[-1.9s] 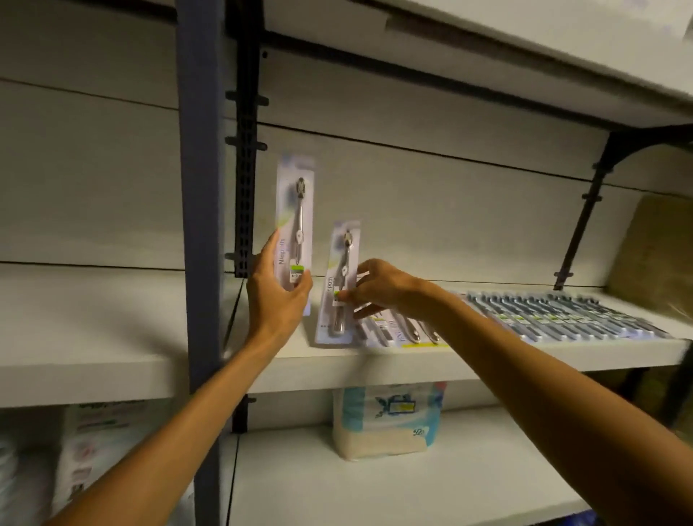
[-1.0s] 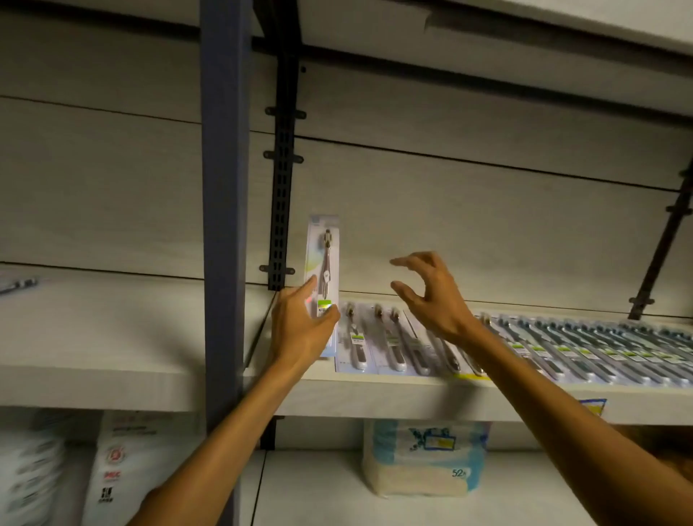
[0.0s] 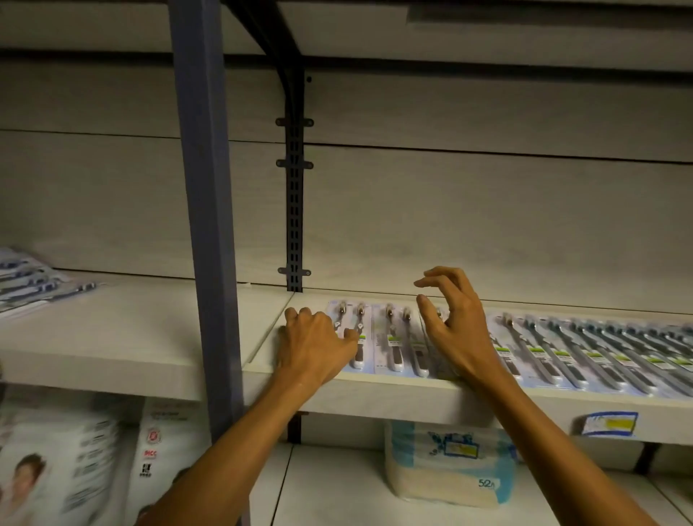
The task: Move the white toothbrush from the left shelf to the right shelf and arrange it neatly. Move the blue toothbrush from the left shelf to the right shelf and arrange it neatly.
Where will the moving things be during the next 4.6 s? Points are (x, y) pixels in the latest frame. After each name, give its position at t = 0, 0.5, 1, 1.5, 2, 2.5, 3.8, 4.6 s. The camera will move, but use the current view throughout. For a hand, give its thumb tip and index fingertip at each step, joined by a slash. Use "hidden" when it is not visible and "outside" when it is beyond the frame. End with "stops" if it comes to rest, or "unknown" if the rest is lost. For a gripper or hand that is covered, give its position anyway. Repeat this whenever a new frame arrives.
white toothbrush in blister pack: (338, 328) (327, 342) stops
blue toothbrush in blister pack: (52, 298) (52, 298) (52, 298) (52, 298) (52, 298) (50, 303) (138, 224) (149, 233)
left hand: (349, 325)/(326, 343) (368, 289)/(336, 233) (17, 206)/outside outside outside outside outside outside
right hand: (419, 296)/(415, 285) (386, 278)/(404, 229) (113, 207)/(167, 119) outside outside (20, 240)/(47, 208) (73, 243)/(93, 228) (90, 254)/(109, 237)

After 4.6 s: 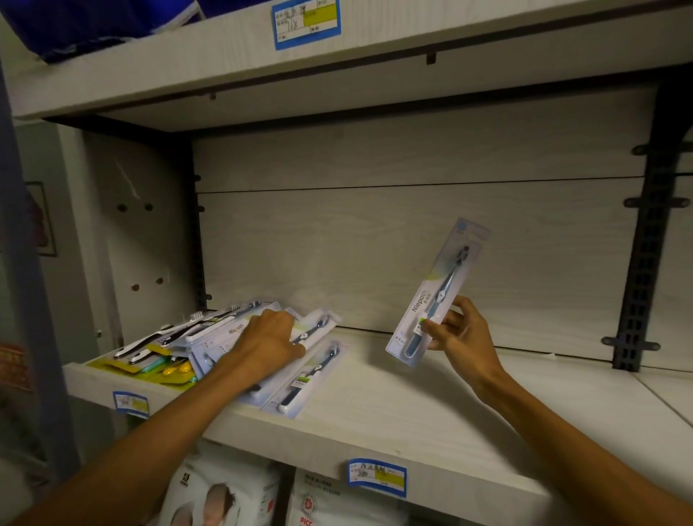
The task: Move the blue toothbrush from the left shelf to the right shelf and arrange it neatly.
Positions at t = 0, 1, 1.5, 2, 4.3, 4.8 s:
blue toothbrush in blister pack: (437, 292) (596, 283) outside outside outside outside
blue toothbrush in blister pack: (292, 343) (456, 295) (678, 321) outside hidden outside
left hand: (302, 342)/(285, 342) (463, 353)/(425, 274) outside/(627, 291) outside/(665, 305) unknown
right hand: (424, 324)/(436, 302) (579, 373)/(595, 303) outside outside outside outside

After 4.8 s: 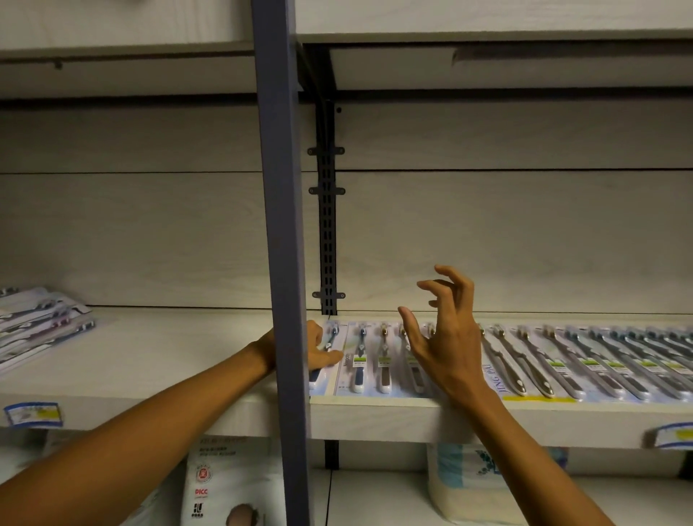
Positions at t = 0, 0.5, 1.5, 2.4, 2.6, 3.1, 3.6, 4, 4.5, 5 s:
blue toothbrush in blister pack: (45, 345) (45, 345) (45, 345) (43, 349) (40, 334) (79, 289) (108, 278) (114, 277) stops
left hand: (345, 357)/(328, 350) (289, 299)/(285, 277) outside (19, 349)/(4, 357) (13, 338)/outside (48, 321)/(42, 289) (21, 314)/(23, 278) outside outside outside
right hand: (397, 307)/(417, 284) (382, 262)/(412, 218) outside/(58, 200) (29, 313)/(75, 270) (32, 311)/(80, 271) (23, 308)/(60, 281) (61, 310)/(86, 273) (71, 310)/(98, 272) stops

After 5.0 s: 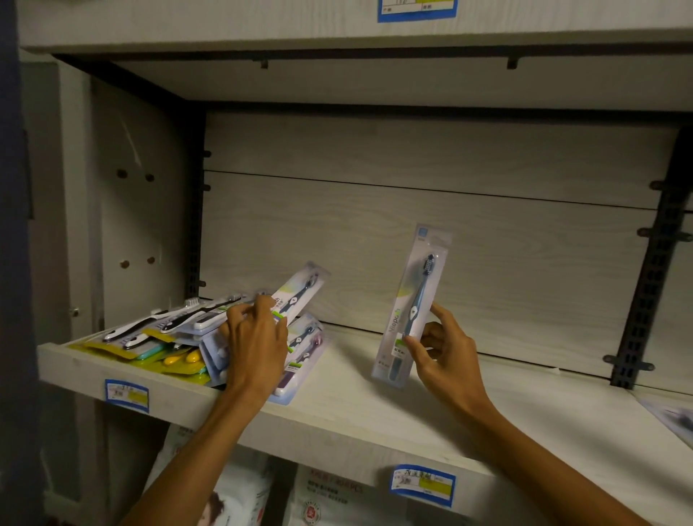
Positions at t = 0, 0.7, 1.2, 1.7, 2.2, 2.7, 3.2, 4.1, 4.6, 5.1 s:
blue toothbrush in blister pack: (413, 306) (442, 295) (572, 333) (677, 388) outside outside outside outside stops
blue toothbrush in blister pack: (284, 305) (312, 278) (483, 307) (519, 343) (523, 348) (529, 354) (534, 356) (544, 352) (569, 349) (647, 416)
left hand: (284, 318)/(269, 305) (311, 317)/(290, 283) (489, 342)/(457, 300) (530, 377)/(494, 327) (532, 380)/(500, 330) (536, 383)/(504, 334) (540, 386)/(509, 337) (535, 374)/(520, 337) (539, 371)/(514, 335) (561, 385)/(501, 318)
right hand: (403, 341)/(422, 301) (424, 331)/(445, 296) (540, 364)/(553, 322) (675, 411)/(663, 378) outside outside outside (540, 362)/(548, 343) (570, 363)/(572, 341) (646, 405)/(645, 409)

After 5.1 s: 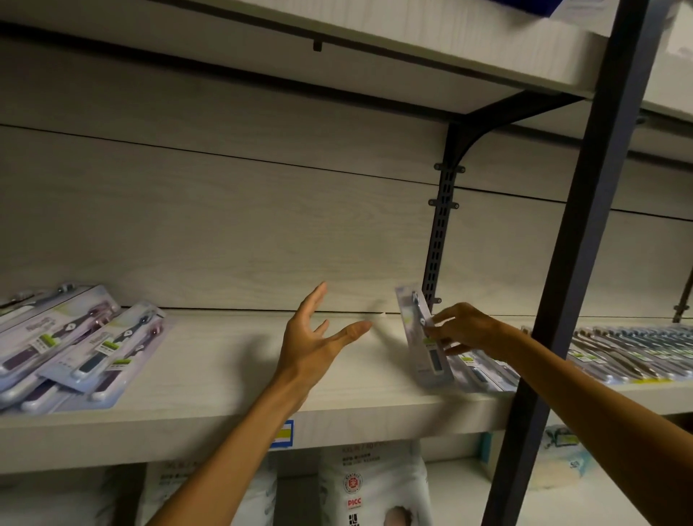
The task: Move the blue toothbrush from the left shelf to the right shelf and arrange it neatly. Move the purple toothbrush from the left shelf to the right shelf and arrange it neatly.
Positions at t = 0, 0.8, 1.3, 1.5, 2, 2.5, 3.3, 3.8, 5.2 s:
blue toothbrush in blister pack: (423, 335) (430, 356) (423, 353) stops
blue toothbrush in blister pack: (109, 345) (109, 345) (109, 345) (109, 343) (107, 337) (96, 318) (208, 270) (222, 264) (261, 255)
blue toothbrush in blister pack: outside outside outside outside outside outside outside outside (172, 213)
left hand: (364, 326)/(328, 280) (376, 331)/(337, 285) (222, 297)/(194, 246) (135, 302)/(115, 277) (115, 343)/(85, 338) (104, 323)/(70, 331) (200, 313)/(184, 281) (2, 299)/outside (195, 270)/(151, 239)
right hand: (427, 328)/(428, 331) (416, 334)/(421, 311) (241, 284)/(264, 237) (195, 299)/(215, 253) (194, 312)/(212, 271) (194, 307)/(220, 261) (195, 301)/(230, 252) (213, 295)/(248, 250) (249, 285)/(283, 244)

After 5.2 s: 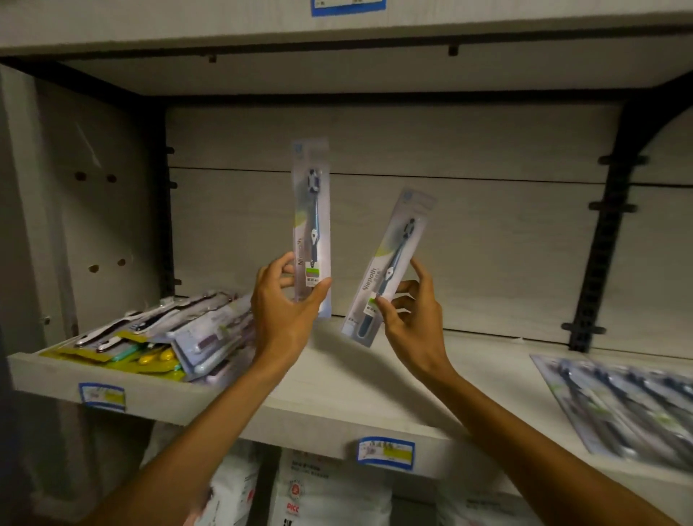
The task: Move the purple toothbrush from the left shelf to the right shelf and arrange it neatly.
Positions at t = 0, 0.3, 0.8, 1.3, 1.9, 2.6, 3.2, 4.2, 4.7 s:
blue toothbrush in blister pack: (388, 268) (479, 268) (560, 358) (572, 402) (583, 416) (583, 416) (583, 416) hidden hidden
blue toothbrush in blister pack: (312, 229) (393, 253) (434, 275) (440, 283) (447, 281) (503, 300) (526, 395) (503, 379) (503, 379)
left hand: (328, 280)/(296, 252) (404, 302)/(369, 271) (436, 331)/(404, 297) (439, 338)/(408, 301) (451, 341)/(419, 302) (472, 348)/(407, 274) (485, 373)/(429, 283) (294, 276)/(277, 258) (221, 318)/(205, 302)
right hand: (374, 297)/(407, 257) (461, 294)/(493, 249) (558, 368)/(558, 335) (565, 394)/(550, 380) (497, 342)/(493, 314) (488, 313)/(500, 297) (511, 386)/(526, 361) (340, 276)/(362, 226) (300, 307)/(323, 253)

